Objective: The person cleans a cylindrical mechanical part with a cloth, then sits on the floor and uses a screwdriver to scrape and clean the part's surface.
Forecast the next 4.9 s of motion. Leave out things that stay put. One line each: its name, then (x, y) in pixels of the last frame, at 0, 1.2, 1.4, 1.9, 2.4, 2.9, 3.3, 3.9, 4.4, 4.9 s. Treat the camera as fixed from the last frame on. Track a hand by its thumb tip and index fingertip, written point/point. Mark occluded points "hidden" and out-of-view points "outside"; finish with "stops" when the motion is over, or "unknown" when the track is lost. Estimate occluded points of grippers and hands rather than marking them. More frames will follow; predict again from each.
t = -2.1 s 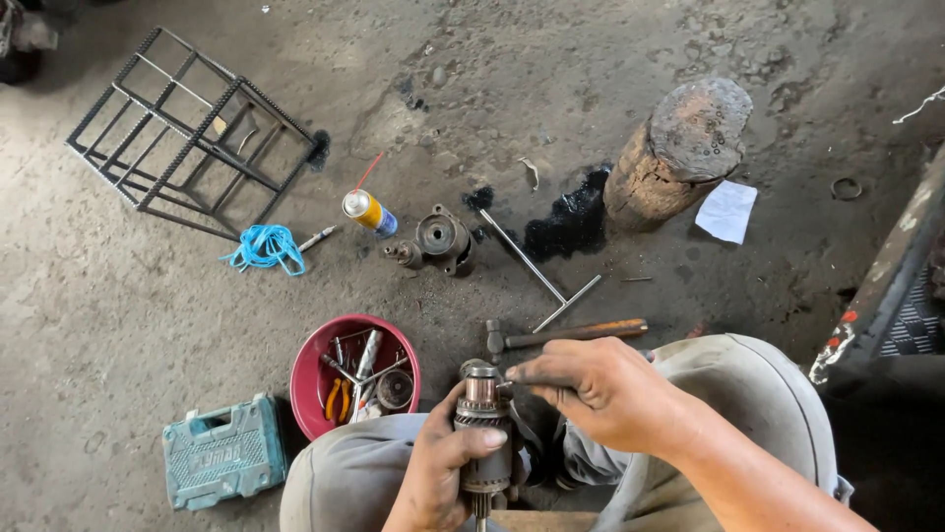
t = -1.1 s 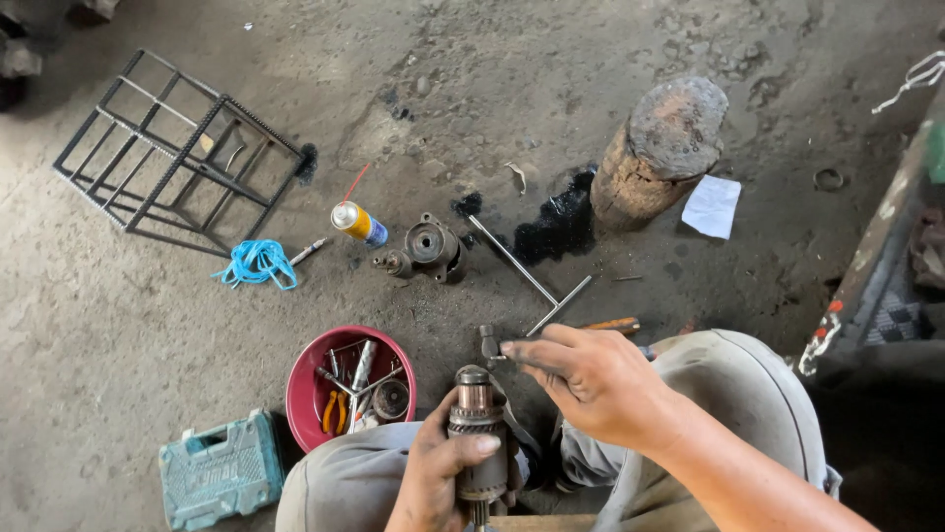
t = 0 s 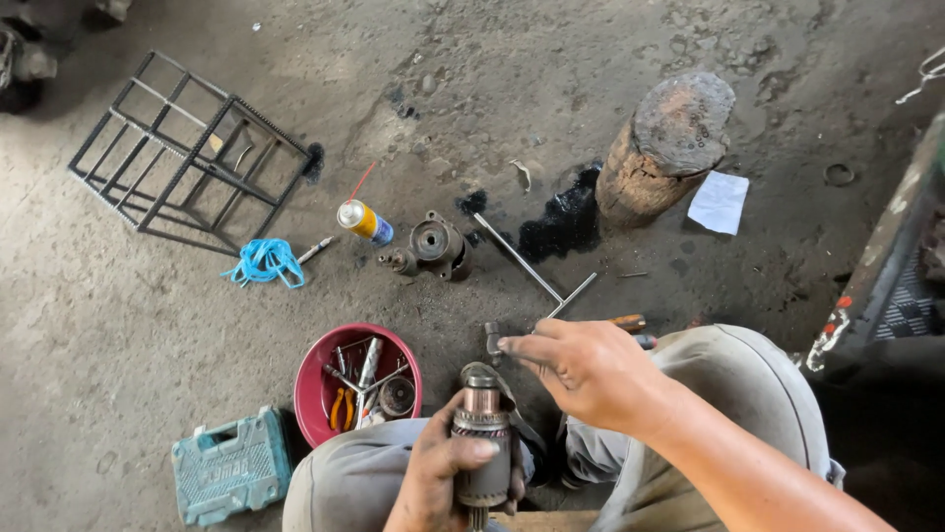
screwdriver with black and red handle: (573, 347) (566, 370) (575, 350) (559, 377) (571, 361) (560, 373) (563, 368) (573, 364) stops
left hand: (481, 451)/(500, 407) (465, 434)/(489, 385) (470, 441)/(498, 398) (463, 435)/(486, 386) (458, 432)/(472, 381) (461, 433)/(483, 386) (461, 436)/(486, 386) (470, 444)/(494, 395) (469, 446)/(489, 395) (453, 439)/(482, 393)
right hand: (537, 369)/(506, 347) (527, 396)/(503, 384) (538, 367)/(519, 348) (527, 406)/(499, 393) (534, 379)/(510, 362) (532, 402)/(500, 389) (535, 408)/(503, 394) (550, 413)/(512, 398) (557, 414)/(513, 401) (553, 407)/(521, 397)

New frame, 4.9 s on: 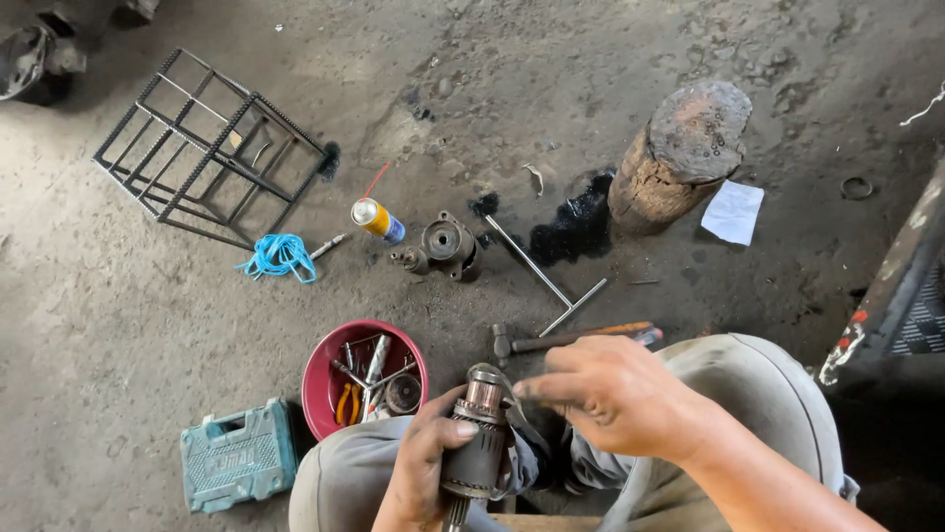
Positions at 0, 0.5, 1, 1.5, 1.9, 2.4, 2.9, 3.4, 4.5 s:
screwdriver with black and red handle: (586, 365) (575, 372) (580, 370) (587, 357) (570, 376) (575, 376) (588, 359) (571, 378) (569, 378)
left hand: (458, 433)/(488, 390) (461, 437)/(487, 391) (475, 443)/(499, 400) (470, 441)/(505, 399) (457, 433)/(493, 388) (455, 435)/(485, 388) (464, 436)/(507, 398) (459, 437)/(500, 392) (451, 427)/(501, 397)
right hand: (559, 405)/(528, 394) (557, 416)/(514, 400) (563, 416)/(520, 401) (553, 384)/(528, 365) (538, 411)/(518, 397) (544, 414)/(520, 397) (556, 391)/(527, 367) (540, 414)/(515, 400) (535, 410)/(509, 394)

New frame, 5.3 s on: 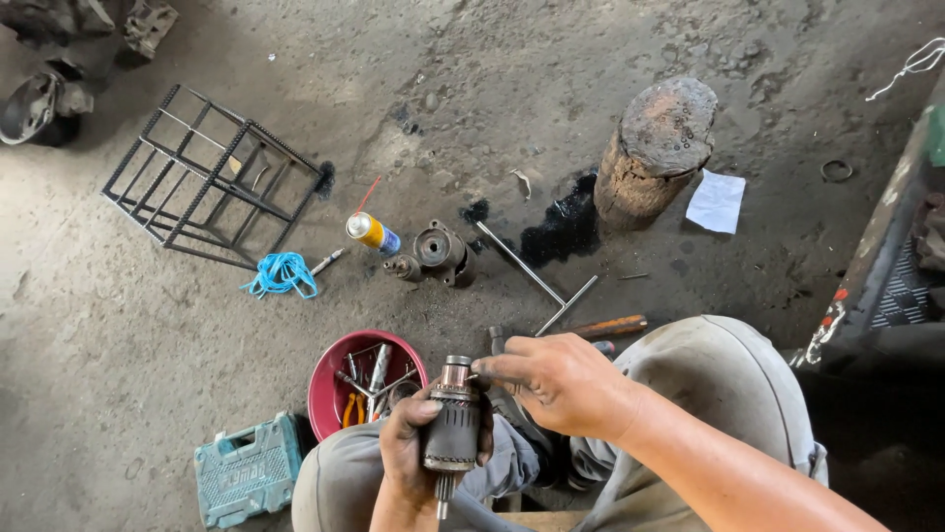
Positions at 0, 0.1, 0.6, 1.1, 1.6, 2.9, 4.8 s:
cylindrical motor armature: (452, 429) (458, 438) (457, 437) (469, 421) (476, 420) (476, 422) (478, 391)
screwdriver with black and red handle: (540, 362) (557, 341) (536, 363) (528, 360) (536, 358) (542, 351) (536, 330)
left hand: (430, 408)/(474, 382) (438, 417)/(475, 382) (443, 419)/(477, 378) (449, 402)/(461, 365) (463, 400)/(466, 368) (473, 398)/(473, 366) (490, 393)/(488, 368)
right hand: (509, 384)/(482, 371) (517, 355)/(494, 335) (499, 381)/(482, 369) (498, 381)/(469, 355) (506, 377)/(479, 353) (506, 362)/(485, 345) (537, 330)/(522, 310)

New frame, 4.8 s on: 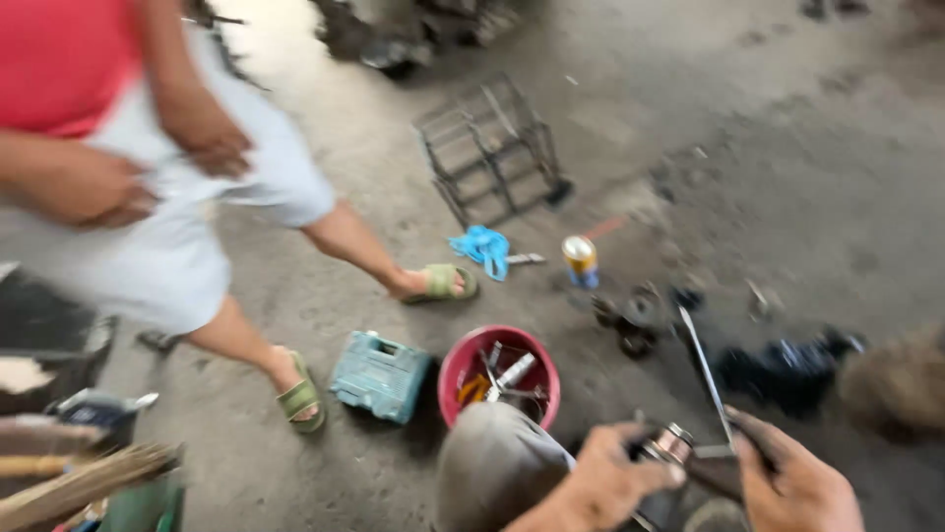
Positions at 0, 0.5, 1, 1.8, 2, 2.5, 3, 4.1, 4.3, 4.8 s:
cylindrical motor armature: (654, 463) (642, 469) (630, 476) (638, 481) (641, 481) (640, 482) (639, 486) (637, 488) (638, 498) (641, 499)
screwdriver with black and red handle: (734, 451) hidden hidden (722, 424) (723, 422) (718, 430) (731, 429) (734, 423) (732, 427) (755, 430)

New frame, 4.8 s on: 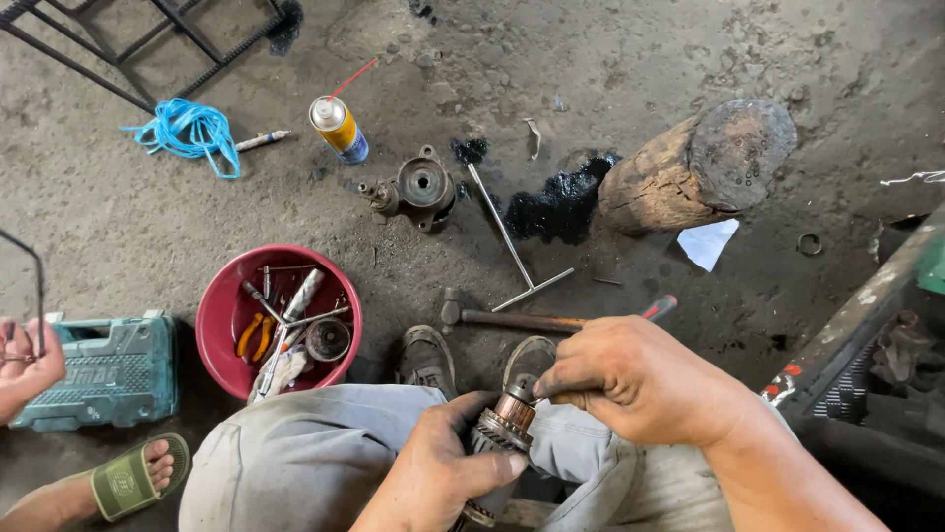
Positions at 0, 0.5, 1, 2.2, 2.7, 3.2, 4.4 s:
cylindrical motor armature: (495, 451) (493, 447) (496, 450) (497, 441) (499, 442) (498, 444) (475, 460)
screwdriver with black and red handle: (602, 350) (591, 353) (603, 353) (598, 355) (599, 358) (597, 367) (602, 397)
left hand: (510, 466)/(510, 414) (507, 464)/(514, 422) (510, 466)/(517, 423) (513, 467)/(518, 426) (515, 473)/(521, 426) (515, 472)/(517, 436) (490, 437)/(501, 404)
right hand: (580, 405)/(541, 400) (561, 405)/(541, 396) (592, 414)/(533, 407) (585, 415)/(540, 401) (578, 418)/(537, 407) (575, 422)/(537, 415) (552, 428)/(524, 378)

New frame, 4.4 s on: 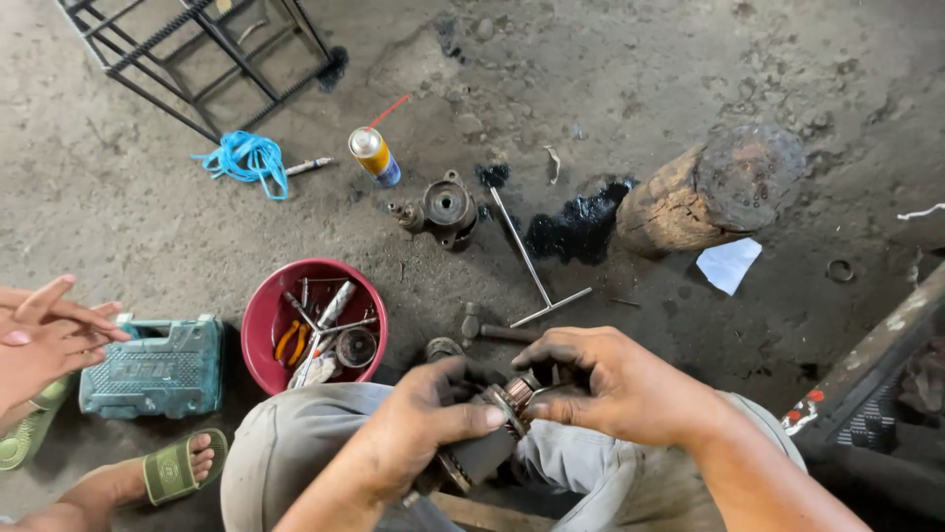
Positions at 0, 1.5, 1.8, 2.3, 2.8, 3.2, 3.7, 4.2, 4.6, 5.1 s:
cylindrical motor armature: (472, 440) (508, 295) (512, 302) (510, 307) stops
screwdriver with black and red handle: (588, 387) (584, 444) (581, 449) (575, 455) (576, 457) (575, 454) (562, 444) (565, 460) (562, 452) (575, 448)
left hand: (486, 420)/(499, 394) (470, 259)/(526, 257) (474, 257)/(537, 265) (475, 264)/(537, 268) (473, 266)/(537, 271) stops
right hand: (542, 413)/(518, 368) (570, 475)/(587, 428) (574, 473)/(585, 430) (573, 479)/(577, 440) (578, 483)/(582, 443) (575, 482)/(578, 437) (557, 466)/(563, 417) (563, 490)/(568, 440) (559, 482)/(563, 431) (567, 486)/(577, 434)

